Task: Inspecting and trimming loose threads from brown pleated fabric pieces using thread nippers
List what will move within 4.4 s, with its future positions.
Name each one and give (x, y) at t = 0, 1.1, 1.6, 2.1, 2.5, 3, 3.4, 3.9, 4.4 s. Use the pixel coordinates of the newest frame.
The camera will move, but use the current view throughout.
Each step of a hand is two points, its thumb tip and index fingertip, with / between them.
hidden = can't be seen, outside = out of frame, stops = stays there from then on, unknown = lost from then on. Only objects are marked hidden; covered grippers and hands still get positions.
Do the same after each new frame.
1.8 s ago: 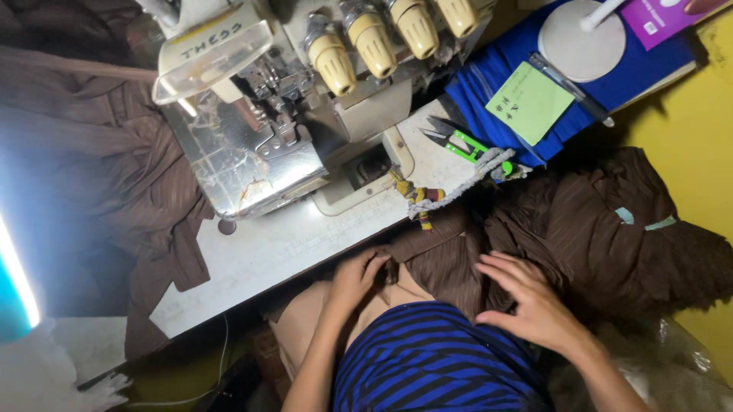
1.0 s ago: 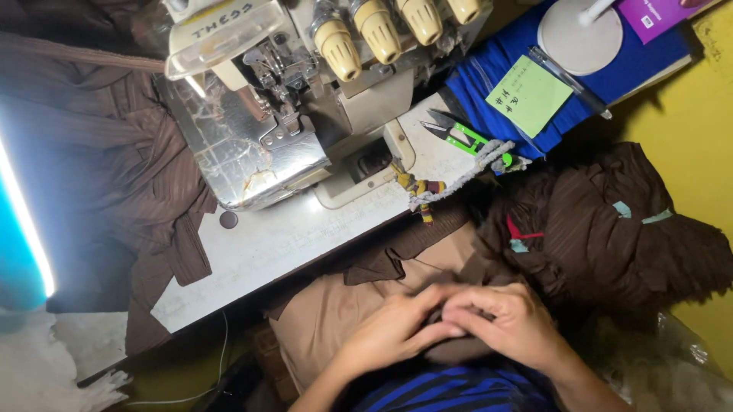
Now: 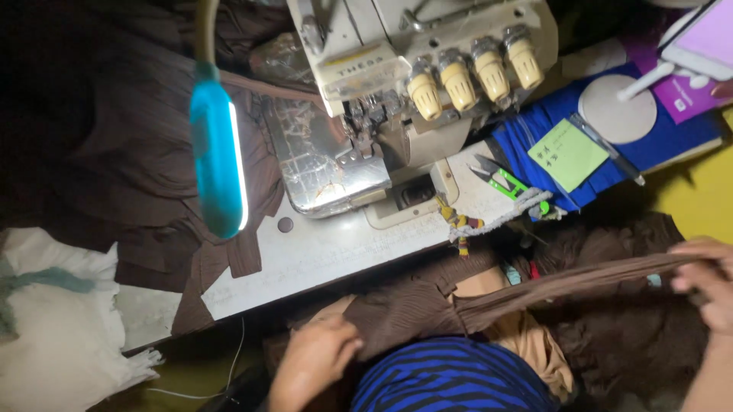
brown pleated garment piece with strap: (447, 311) (375, 220) (369, 229) (364, 206) (372, 198) (369, 204) (361, 229) (339, 218) (347, 218)
left hand: (360, 343)/(351, 345) (377, 220)/(358, 219) (349, 216)/(346, 210) (332, 179)/(308, 192) (344, 180)/(336, 159) (318, 207)/(349, 167) (347, 199)/(340, 173) (298, 117)/(288, 117) (284, 108)/(269, 119)
right hand: (679, 267)/(674, 252) (393, 211)/(399, 152) (390, 217)/(419, 208) (394, 163)/(397, 155) (390, 174)/(395, 164) (387, 191)/(397, 171) (377, 204)/(376, 187) (352, 231)/(363, 216) (365, 248)/(375, 251)

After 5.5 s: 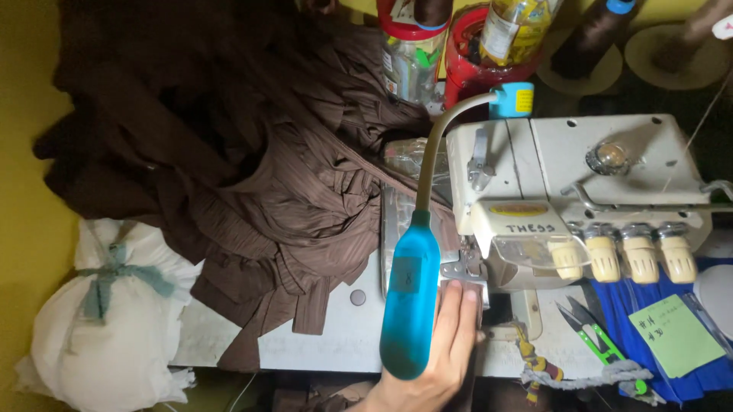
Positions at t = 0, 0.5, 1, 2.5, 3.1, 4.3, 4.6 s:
brown pleated garment piece with strap: (467, 383) (478, 349) (463, 330) (460, 388) (462, 351) (440, 329) (445, 330)
left hand: (480, 326)/(477, 295) (475, 332)/(465, 283) (450, 264)/(441, 228) outside (442, 390)/(448, 363) (318, 405)/(322, 409) (368, 368)/(352, 340)

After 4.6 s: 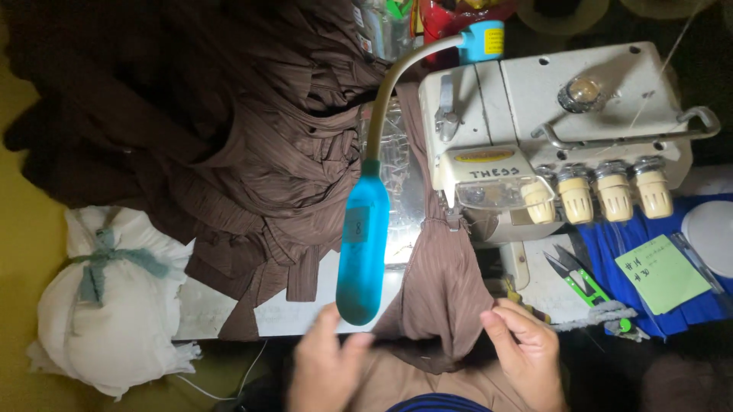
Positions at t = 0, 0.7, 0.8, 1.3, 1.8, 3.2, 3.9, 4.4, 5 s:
brown pleated garment piece with strap: (441, 292) (445, 287) (438, 288) (413, 247) (346, 194) (410, 265) (364, 299) stops
short brown pleated fabric strip: hidden hidden hidden hidden hidden hidden (468, 353) (428, 365) (453, 364)
left hand: (365, 333)/(348, 308) (367, 317)/(369, 304) (360, 309)/(355, 320) (349, 213)/(352, 207) (339, 144)/(342, 140) (357, 212)/(366, 217) (412, 360)/(413, 341) (403, 377)/(394, 381) (393, 354)/(395, 358)
right hand: (488, 314)/(490, 333) (504, 299)/(513, 268) (499, 317)/(501, 284) (470, 281)/(460, 262) (474, 265)/(452, 254) (419, 307)/(422, 271) (543, 368)/(532, 361) (451, 369)/(444, 355) (485, 357)/(481, 348)

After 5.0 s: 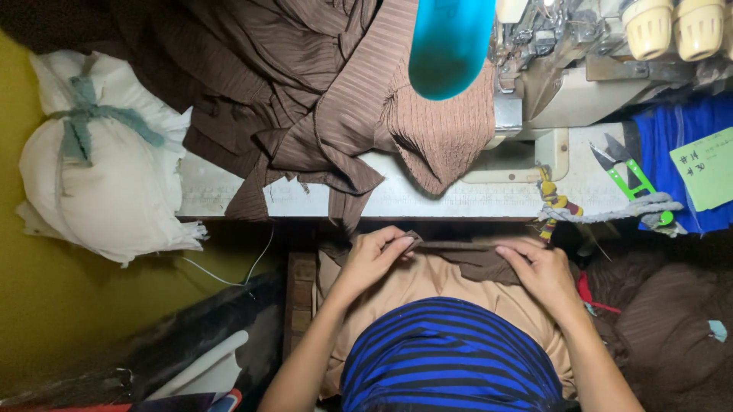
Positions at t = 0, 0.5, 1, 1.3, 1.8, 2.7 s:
short brown pleated fabric strip: (470, 254) (534, 291) (520, 287) (529, 288) (492, 261) (392, 303)
left hand: (409, 241)/(410, 246) (456, 273)/(463, 262) (477, 305)/(522, 279) (489, 312)/(458, 331) (463, 258)/(477, 232) (305, 308)/(311, 316)
right hand: (502, 251)/(497, 244) (570, 271)/(563, 258) (553, 301)/(548, 267) (564, 294)/(564, 247) (443, 317)/(424, 293) (495, 309)/(485, 298)

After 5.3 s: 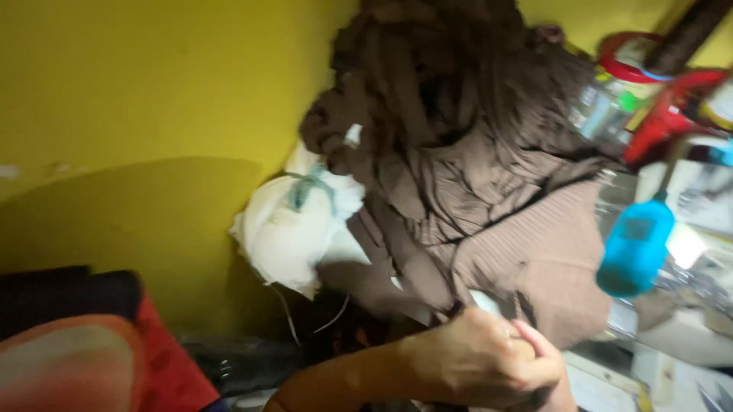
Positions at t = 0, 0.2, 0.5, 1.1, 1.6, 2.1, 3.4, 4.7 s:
brown pleated garment piece with strap: (550, 263) (550, 263) (550, 263) (550, 263) (550, 263) (550, 263) (550, 263) (592, 197)
long brown pleated fabric band: (418, 292) (517, 354) (614, 336) (551, 312) (525, 311) (497, 311) (586, 347) (622, 295)
left hand: (507, 323)/(517, 327) (465, 307)/(485, 303) (433, 236)/(445, 240) (512, 256)/(568, 259) (510, 326)/(506, 278) (335, 168)/(328, 188) (586, 312)/(593, 324) (585, 259)/(586, 266)
right hand: (529, 328)/(519, 318) (605, 404)/(597, 383) outside (585, 393)/(596, 346) (544, 380)/(557, 348) outside (612, 337)/(590, 341) (633, 296)/(620, 273)

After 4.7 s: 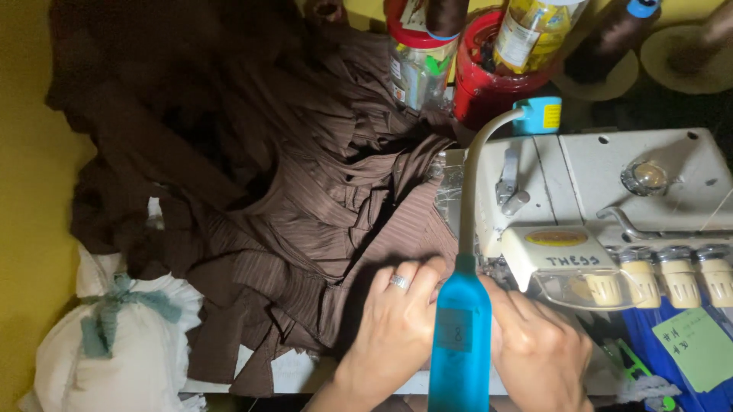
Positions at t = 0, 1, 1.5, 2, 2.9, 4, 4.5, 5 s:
brown pleated garment piece with strap: (410, 238) (520, 327) (503, 293) (448, 258) (504, 301) (494, 337) (492, 333) (500, 341)
long brown pleated fabric band: (487, 309) (477, 341) (488, 334) (499, 359) (497, 351) (499, 368) stops
left hand: (438, 291)/(443, 294) (465, 290)/(461, 289) (486, 351)/(489, 292) (485, 344)/(506, 319) (501, 397)/(503, 379) outside/(497, 411) (501, 399)/(480, 411) outside/(470, 375)
right hand: (499, 295)/(479, 274) (503, 328)/(481, 283) (502, 318)/(492, 286) (507, 359)/(513, 365) (512, 393)/(491, 353) outside/(505, 384) (497, 410)/(501, 380) (507, 395)/(511, 390)

